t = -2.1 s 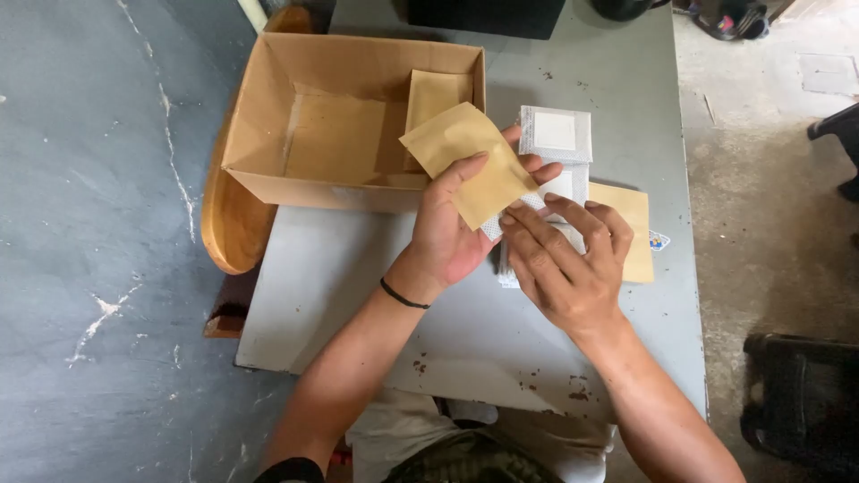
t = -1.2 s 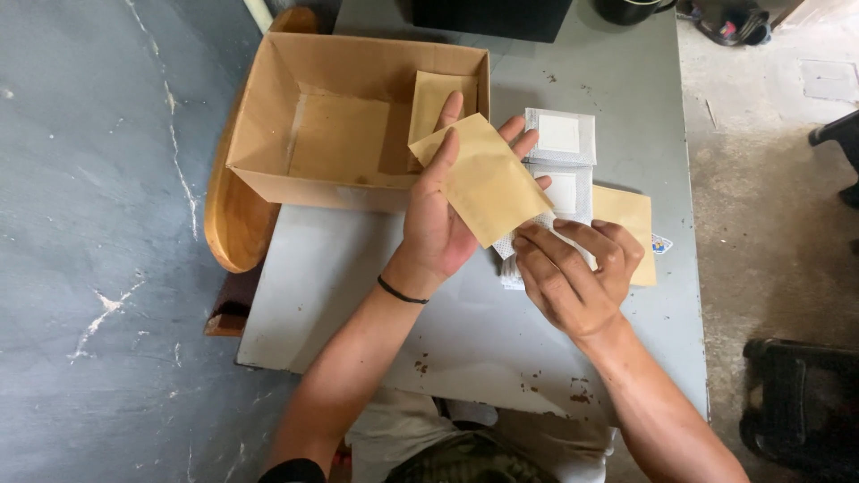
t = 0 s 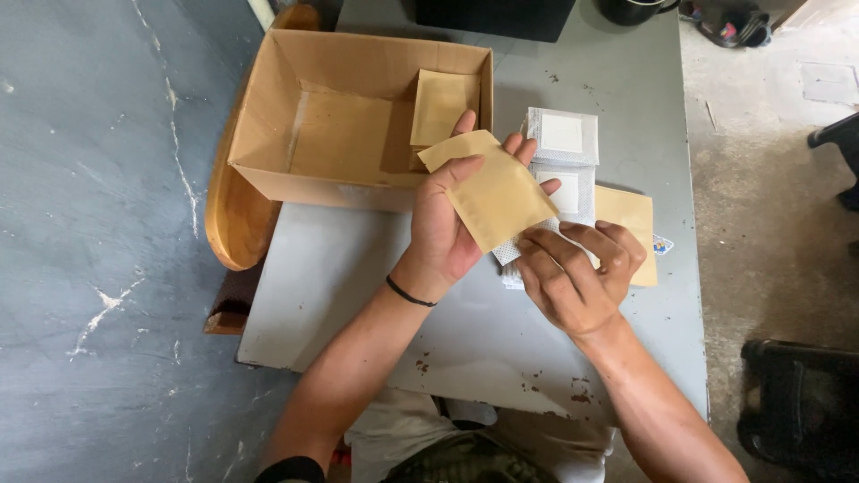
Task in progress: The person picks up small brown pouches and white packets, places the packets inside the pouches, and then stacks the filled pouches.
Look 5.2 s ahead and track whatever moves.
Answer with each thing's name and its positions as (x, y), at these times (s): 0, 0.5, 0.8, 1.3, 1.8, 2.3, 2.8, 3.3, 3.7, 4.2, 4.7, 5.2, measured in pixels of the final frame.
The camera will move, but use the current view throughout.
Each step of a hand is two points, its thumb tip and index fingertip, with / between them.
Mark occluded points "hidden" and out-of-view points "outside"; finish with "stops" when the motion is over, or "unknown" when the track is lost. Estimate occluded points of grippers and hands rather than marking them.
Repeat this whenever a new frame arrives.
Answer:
brown paper pouch: (490, 188) (493, 191) (493, 193) (489, 190) (486, 186) (484, 185) (482, 180) (484, 181) (493, 184) (515, 180) (562, 188) (581, 189)
left hand: (483, 158)/(474, 115) (479, 158)/(473, 123) (481, 158)/(477, 127) (478, 156)/(472, 126) (476, 156)/(462, 114) (454, 136)/(463, 108) (459, 140)/(465, 109) (468, 145)/(469, 112) (478, 149)/(478, 117) (461, 152)/(476, 103) (528, 181)/(526, 195) (545, 197)/(531, 221)
right hand: (522, 253)/(531, 250) (521, 259)/(535, 254) (525, 257)/(533, 249) (528, 235)/(534, 257) (526, 229)/(532, 255) (525, 233)/(525, 256) (509, 243)/(520, 250) (515, 249)/(513, 244) (512, 254)/(519, 252) (533, 211)/(540, 205) (575, 178)/(570, 197) (572, 183)/(575, 194)

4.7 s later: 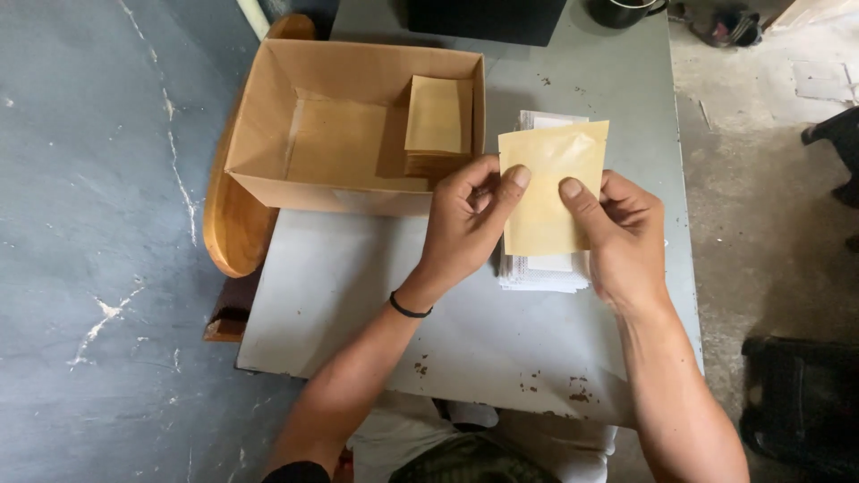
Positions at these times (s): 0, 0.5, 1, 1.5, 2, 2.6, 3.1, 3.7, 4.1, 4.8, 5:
brown paper pouch: (550, 186) (569, 188) (579, 155) (583, 141) (589, 142) (590, 135) (569, 134) (567, 132) (549, 157) (539, 192) (535, 188)
left hand: (517, 180)/(515, 194) (533, 196)/(521, 220) (541, 203)/(532, 215) (534, 194)/(533, 205) (529, 188)/(527, 203) (523, 179)/(530, 201) (524, 186)/(520, 204) (522, 189)/(518, 190) (515, 182)/(506, 191) (519, 185)/(515, 188) (527, 177)/(524, 181)
right hand: (563, 177)/(559, 195) (559, 182)/(563, 193) (557, 194)/(556, 197) (584, 176)/(585, 174) (548, 200)/(551, 203) (565, 193)/(561, 203) (573, 183)/(573, 209) (566, 191)/(566, 206) (543, 196)/(550, 208) (557, 183)/(555, 200) (563, 180)/(560, 194)

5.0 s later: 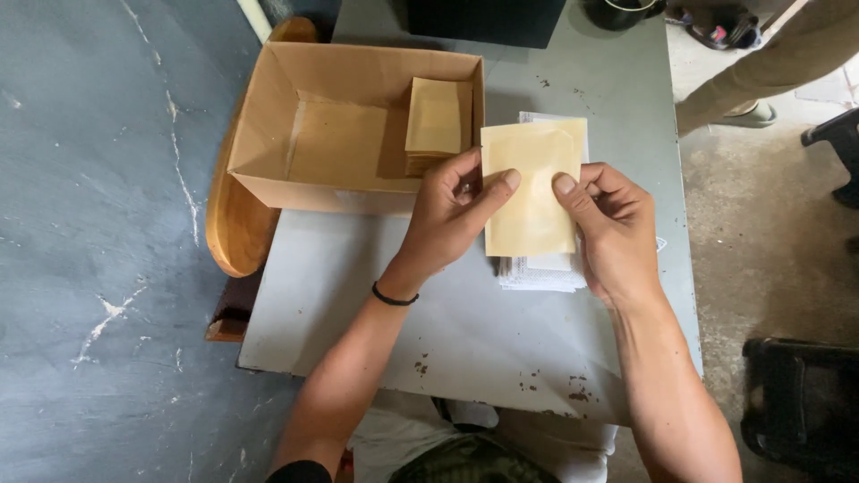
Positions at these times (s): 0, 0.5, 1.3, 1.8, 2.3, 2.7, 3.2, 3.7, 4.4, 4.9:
brown paper pouch: (533, 186) (545, 180) (537, 185) (537, 178) (537, 172) (536, 167) (545, 180) (559, 177) (562, 168) (550, 166)
left hand: (524, 175)/(521, 180) (511, 198)/(505, 202) (517, 180)/(491, 195) (512, 176)/(501, 184) (520, 181)/(510, 168) (489, 175)/(475, 179) (533, 198)/(529, 177) (532, 189)/(527, 182) (519, 195)/(514, 208) (515, 189)/(507, 192)
right hand: (560, 179)/(558, 193) (582, 174)/(583, 177) (582, 178)/(581, 202) (578, 175)/(575, 192) (580, 179)/(579, 200) (573, 192)/(577, 205) (554, 203)/(570, 194) (555, 194)/(565, 202) (550, 189)/(550, 202) (548, 195)/(558, 212)

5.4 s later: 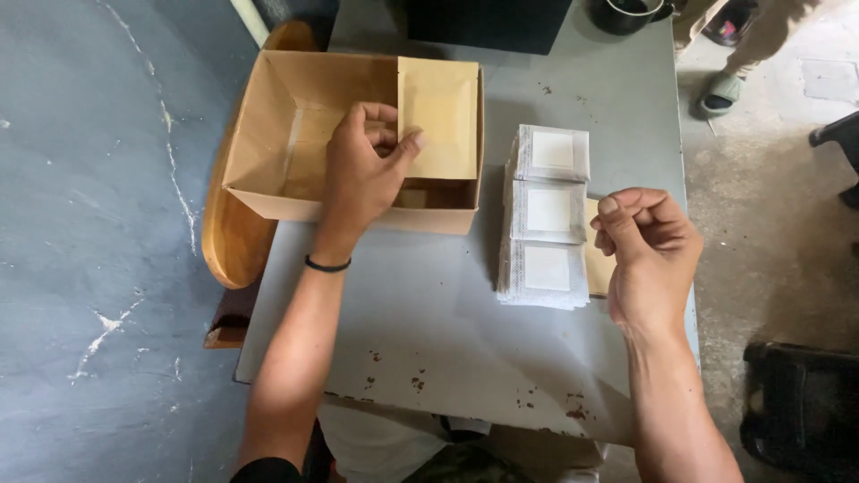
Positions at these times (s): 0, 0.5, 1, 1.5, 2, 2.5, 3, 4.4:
brown paper pouch: (599, 255) (599, 255) (599, 255) (599, 255) (599, 255) (599, 255) (599, 255) (634, 241)
left hand: (419, 133)/(395, 119) (422, 132)/(406, 130) (416, 130)/(411, 136) (442, 170)/(430, 114) (439, 168)/(434, 119) (498, 158)/(497, 149) (532, 225)/(544, 215) (511, 214)/(521, 205)
right hand: (603, 200)/(611, 202) (602, 199)/(609, 205) (603, 199)/(610, 199) (596, 192)/(604, 199) (616, 187)/(615, 193) (600, 235)/(598, 232) (604, 236)/(602, 209) (663, 196)/(652, 194)

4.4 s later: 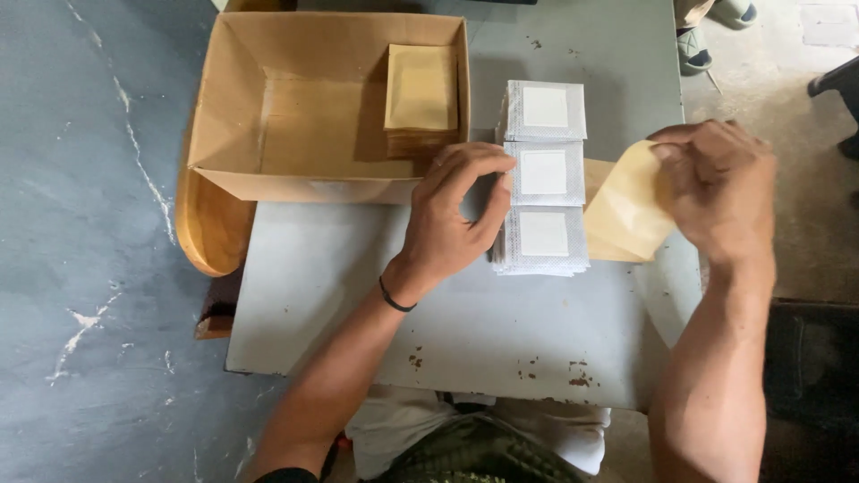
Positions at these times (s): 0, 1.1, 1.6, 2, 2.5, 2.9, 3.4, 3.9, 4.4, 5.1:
brown paper pouch: (635, 201) (504, 150) (525, 130) (527, 139) (528, 137) (514, 130) (506, 136) (505, 138) (499, 139) (496, 140)
left hand: (501, 178)/(512, 166) (494, 162)/(481, 192) (531, 192)/(519, 162) (533, 205)/(525, 162) (535, 207)/(528, 166) (525, 192)/(528, 164) (511, 183)/(517, 165) (516, 181)/(520, 166) (509, 178)/(514, 176) (506, 181)/(498, 186)
right hand: (665, 149)/(654, 148) (506, 220)/(514, 187) (534, 172)/(533, 177) (532, 178)/(536, 171) (530, 183)/(537, 168) (525, 180)/(533, 161) (525, 180)/(529, 169) (524, 180)/(528, 169) (515, 191)/(526, 169) (528, 183)/(523, 170)

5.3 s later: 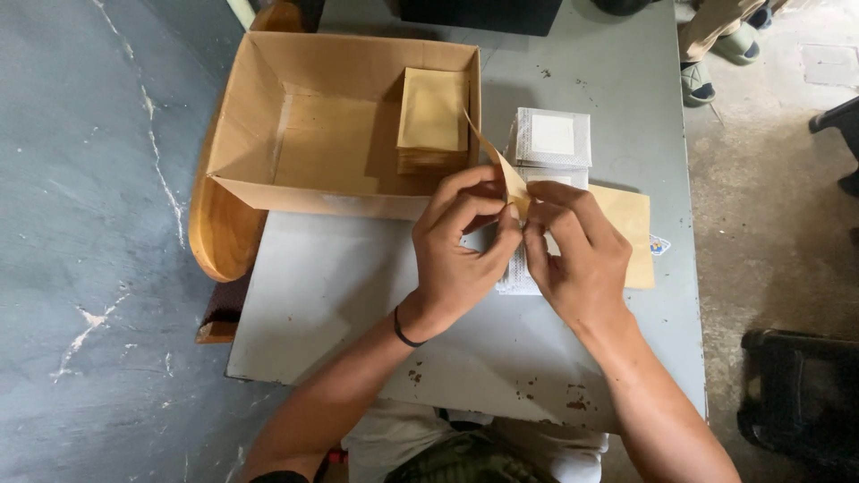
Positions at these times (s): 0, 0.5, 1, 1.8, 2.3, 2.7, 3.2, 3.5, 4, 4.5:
brown paper pouch: (503, 169) (497, 172) (532, 171) (528, 172) (526, 173) (524, 174) (513, 176) (503, 167) (443, 187) (431, 181)
left hand: (511, 207)/(507, 212) (511, 214)/(505, 220) (459, 166)/(466, 177) (459, 170)/(466, 173) (454, 169)/(465, 176) (448, 171)/(463, 173) (429, 161)/(451, 159) (419, 148)/(417, 108) (423, 160)/(477, 133) (431, 162)/(447, 123)
right hand: (538, 211)/(530, 213) (525, 210)/(520, 211) (581, 177)/(573, 186) (571, 173)/(572, 176) (591, 181)/(581, 177) (586, 185)/(572, 186) (575, 205)/(563, 182) (548, 231)/(544, 194) (465, 260)/(470, 252) (454, 262)/(453, 237)

